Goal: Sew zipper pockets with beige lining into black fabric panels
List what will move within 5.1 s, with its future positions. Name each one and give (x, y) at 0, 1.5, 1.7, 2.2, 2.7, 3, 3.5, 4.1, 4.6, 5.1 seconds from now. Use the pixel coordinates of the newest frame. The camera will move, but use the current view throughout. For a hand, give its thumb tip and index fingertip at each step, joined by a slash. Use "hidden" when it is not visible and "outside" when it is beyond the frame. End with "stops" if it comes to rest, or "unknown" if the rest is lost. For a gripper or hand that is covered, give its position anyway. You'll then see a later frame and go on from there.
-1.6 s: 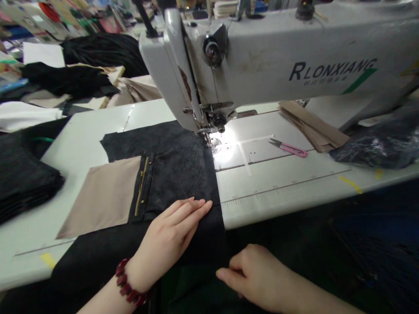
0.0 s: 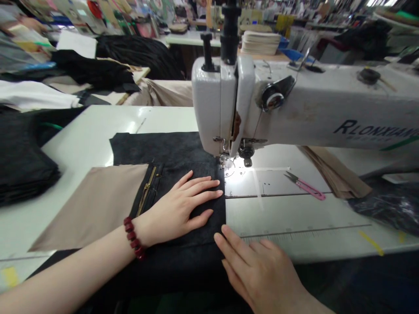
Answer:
black fabric panel with zipper and beige pocket lining: (154, 205) (162, 179) (162, 174) (164, 170) (165, 162) (167, 155) (166, 152) (165, 152) (156, 174) (183, 235)
left hand: (210, 211)/(222, 196) (209, 184)/(218, 175) (209, 181)/(217, 173) (202, 185)/(215, 180) (198, 183)/(216, 178) (199, 173)/(218, 171) (203, 170)/(218, 168) (201, 167)/(217, 167) (202, 176)/(217, 169) (214, 193)/(223, 174)
right hand: (229, 258)/(217, 237) (226, 215)/(215, 203) (226, 210)/(215, 199) (225, 200)/(215, 188) (226, 188)/(215, 177) (230, 183)/(218, 172) (230, 186)/(219, 176) (232, 182)/(220, 174) (239, 176)/(236, 180) (237, 179)/(231, 176)

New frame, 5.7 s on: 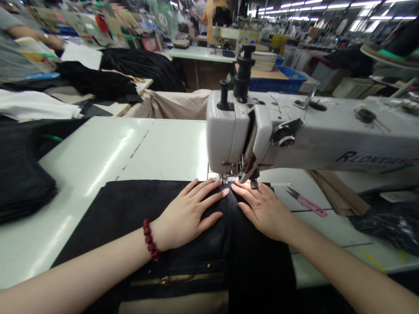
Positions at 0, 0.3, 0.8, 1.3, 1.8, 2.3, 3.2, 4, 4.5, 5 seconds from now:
black fabric panel with zipper and beige pocket lining: (182, 260) (180, 259) (181, 244) (178, 262) (176, 262) (178, 261) (197, 252) (192, 260) (188, 265) (189, 260)
beige fabric strip: (340, 191) (340, 191) (340, 191) (327, 173) (343, 191) outside outside (191, 293) hidden hidden
left hand: (219, 216)/(227, 192) (216, 216)/(225, 192) (154, 246)/(170, 219) outside outside/(207, 311) outside/(210, 305) (203, 270)/(168, 265) unknown
right hand: (241, 204)/(233, 188) (242, 205)/(233, 188) (374, 241)/(359, 230) (331, 188)/(331, 184) (353, 208)/(348, 203) outside outside outside/(193, 294) outside/(189, 293) outside/(195, 299)

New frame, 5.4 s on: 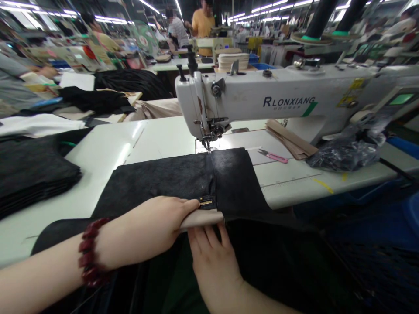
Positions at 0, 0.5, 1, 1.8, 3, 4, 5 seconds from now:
black fabric panel with zipper and beige pocket lining: (182, 192) (183, 185) (178, 203) (177, 204) (181, 206) (182, 213) (179, 207)
left hand: (178, 220)/(199, 213) (188, 211)/(199, 212) (201, 294)/(201, 227) (193, 249)/(212, 233) (225, 256)/(233, 246) (206, 287)/(213, 259) (159, 243)/(144, 220)
right hand: (193, 246)/(190, 224) (193, 245)/(190, 219) outside (216, 210)/(209, 205) (214, 200)/(213, 200) (215, 198)/(213, 199) (226, 210)/(209, 207)

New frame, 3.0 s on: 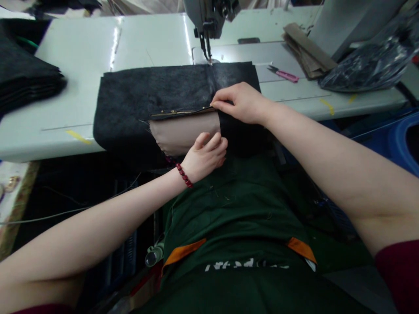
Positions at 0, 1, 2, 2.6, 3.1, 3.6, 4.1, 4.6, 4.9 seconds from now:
black fabric panel with zipper and beige pocket lining: (180, 109) (182, 107) (179, 104) (182, 103) (181, 104) (181, 103) (178, 102) (175, 102) (175, 100)
left hand: (221, 157)/(228, 154) (207, 160)/(213, 145) (163, 130)/(144, 109) (201, 131)/(211, 110) (201, 134)/(211, 111) (204, 137)/(213, 114) (204, 138)/(208, 113) (206, 138)/(207, 116) (199, 123)/(203, 107)
right hand: (214, 106)/(212, 109) (214, 106)/(212, 110) (225, 118)/(208, 115) (234, 105)/(215, 101) (245, 112)/(231, 110) (240, 121)/(225, 113) (222, 134)/(209, 114) (217, 130)/(205, 112) (217, 131)/(204, 112)

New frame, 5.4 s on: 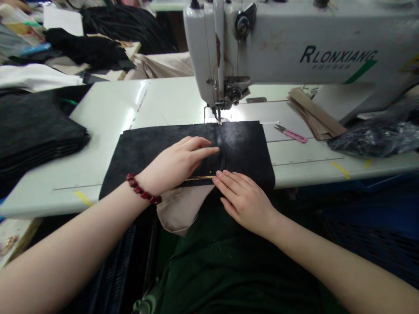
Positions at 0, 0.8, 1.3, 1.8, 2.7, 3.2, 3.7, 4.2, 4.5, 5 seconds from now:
left hand: (201, 157)/(216, 148) (210, 165)/(222, 164) (209, 166)/(220, 165) (215, 146)/(219, 143) (212, 145)/(219, 140) (207, 154)/(218, 152) (203, 163)/(221, 164) (204, 163)/(221, 164) (214, 160)/(222, 157) (223, 159)/(224, 161)

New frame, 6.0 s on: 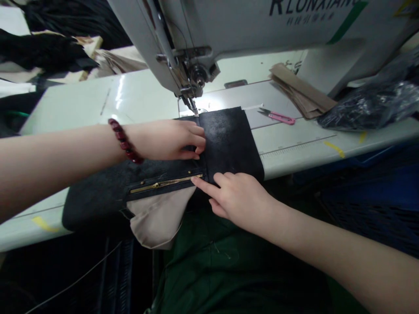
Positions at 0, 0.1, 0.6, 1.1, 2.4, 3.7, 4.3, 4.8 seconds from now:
left hand: (201, 157)/(197, 156) (193, 162)/(198, 161) (182, 167)/(201, 160) (187, 142)/(198, 140) (180, 155)/(198, 156) (179, 162)/(201, 151) (179, 166)/(201, 158) (177, 165)/(200, 152)

